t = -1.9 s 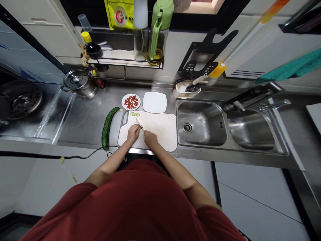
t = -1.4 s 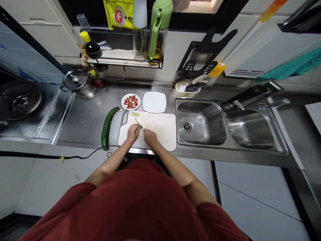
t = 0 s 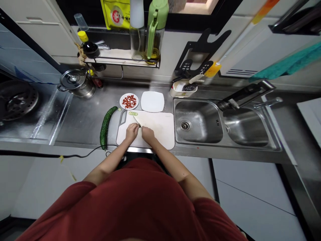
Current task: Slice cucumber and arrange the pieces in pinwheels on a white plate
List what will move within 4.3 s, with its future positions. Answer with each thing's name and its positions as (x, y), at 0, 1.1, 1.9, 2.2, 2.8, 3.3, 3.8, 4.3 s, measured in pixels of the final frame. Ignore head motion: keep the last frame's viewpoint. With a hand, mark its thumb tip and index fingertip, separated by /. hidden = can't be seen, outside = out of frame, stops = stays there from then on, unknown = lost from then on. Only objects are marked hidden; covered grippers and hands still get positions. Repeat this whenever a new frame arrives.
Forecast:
kitchen knife with black handle: (140, 125) (140, 125) (140, 125) (140, 125) (144, 130) (146, 132) (150, 131) (150, 129)
left hand: (138, 127)/(139, 128) (138, 127)/(139, 127) (138, 127)/(139, 127) (138, 127)/(139, 127) (138, 127)/(139, 127) (138, 127)/(139, 126) (138, 127)/(139, 125) (129, 120)/(130, 118)
right hand: (144, 131)/(143, 130) (145, 131)/(143, 130) (146, 132)/(143, 131) (146, 133)/(144, 132) (151, 139)/(148, 138) (153, 141)/(151, 140) (157, 138)/(155, 136) (159, 135)/(155, 129)

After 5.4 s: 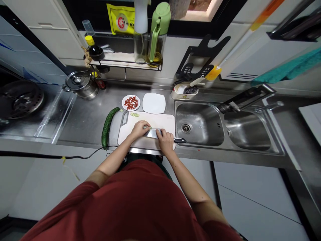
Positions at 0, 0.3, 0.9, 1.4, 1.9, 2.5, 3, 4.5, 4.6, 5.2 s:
kitchen knife with black handle: (154, 134) (153, 134) (154, 133) (154, 133) (155, 131) (152, 126) (148, 129) (143, 129) stops
thin cucumber slice: (150, 127) (139, 118) stops
left hand: (150, 128)/(150, 127) (140, 119)/(139, 118) (137, 115)/(139, 113) (139, 116)/(139, 115) (137, 121)/(137, 119) (138, 126)/(139, 126) (140, 128)/(141, 127) stops
right hand: (160, 135)/(157, 130) (163, 138)/(160, 132) (163, 138)/(161, 132) (163, 138)/(161, 132) (162, 137)/(161, 131) (158, 133)/(156, 129) (151, 134)/(150, 132) (149, 136)/(147, 135) (149, 135)/(147, 135) (147, 134)/(146, 134)

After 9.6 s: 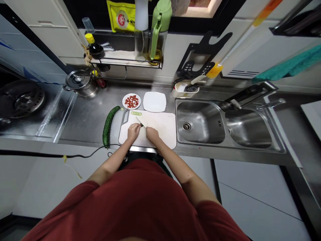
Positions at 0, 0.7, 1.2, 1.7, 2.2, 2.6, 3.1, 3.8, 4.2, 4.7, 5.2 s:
kitchen knife with black handle: (143, 126) (141, 124) (146, 129) (148, 131) (153, 129) (153, 131) stops
thin cucumber slice: hidden hidden hidden hidden hidden (154, 126) (151, 126) (142, 113) stops
left hand: (140, 127)/(141, 126) (140, 126)/(141, 126) (140, 126)/(141, 126) (140, 127)/(141, 125) (138, 123)/(137, 121) (145, 122)/(144, 118) (151, 127)/(151, 127) (140, 115)/(141, 112) (139, 114)/(142, 112) (140, 114)/(142, 114) (134, 117)/(135, 115)
right hand: (150, 132)/(147, 131) (146, 128)/(144, 128) (152, 135)/(150, 134) (156, 139)/(154, 138) (162, 135)/(160, 134) (162, 133)/(160, 128) (161, 134)/(159, 130) (164, 137)/(163, 132) stops

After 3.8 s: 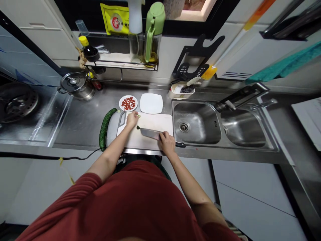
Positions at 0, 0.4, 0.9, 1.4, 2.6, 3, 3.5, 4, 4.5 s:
kitchen knife with black handle: (152, 134) (152, 134) (152, 135) (151, 134) (150, 128) (144, 129) (142, 131) stops
left hand: (136, 117)/(138, 114) (136, 116)/(138, 114) (137, 116)/(139, 116) (131, 119)/(132, 117) (136, 129)/(137, 128) stops
right hand: (161, 139)/(160, 133) (161, 139)/(160, 134) (161, 139)/(160, 134) (161, 140)/(159, 134) (153, 135)/(153, 136) (149, 136)/(148, 135) (149, 139)/(146, 137) (148, 138)/(146, 137) (146, 136)/(145, 136)

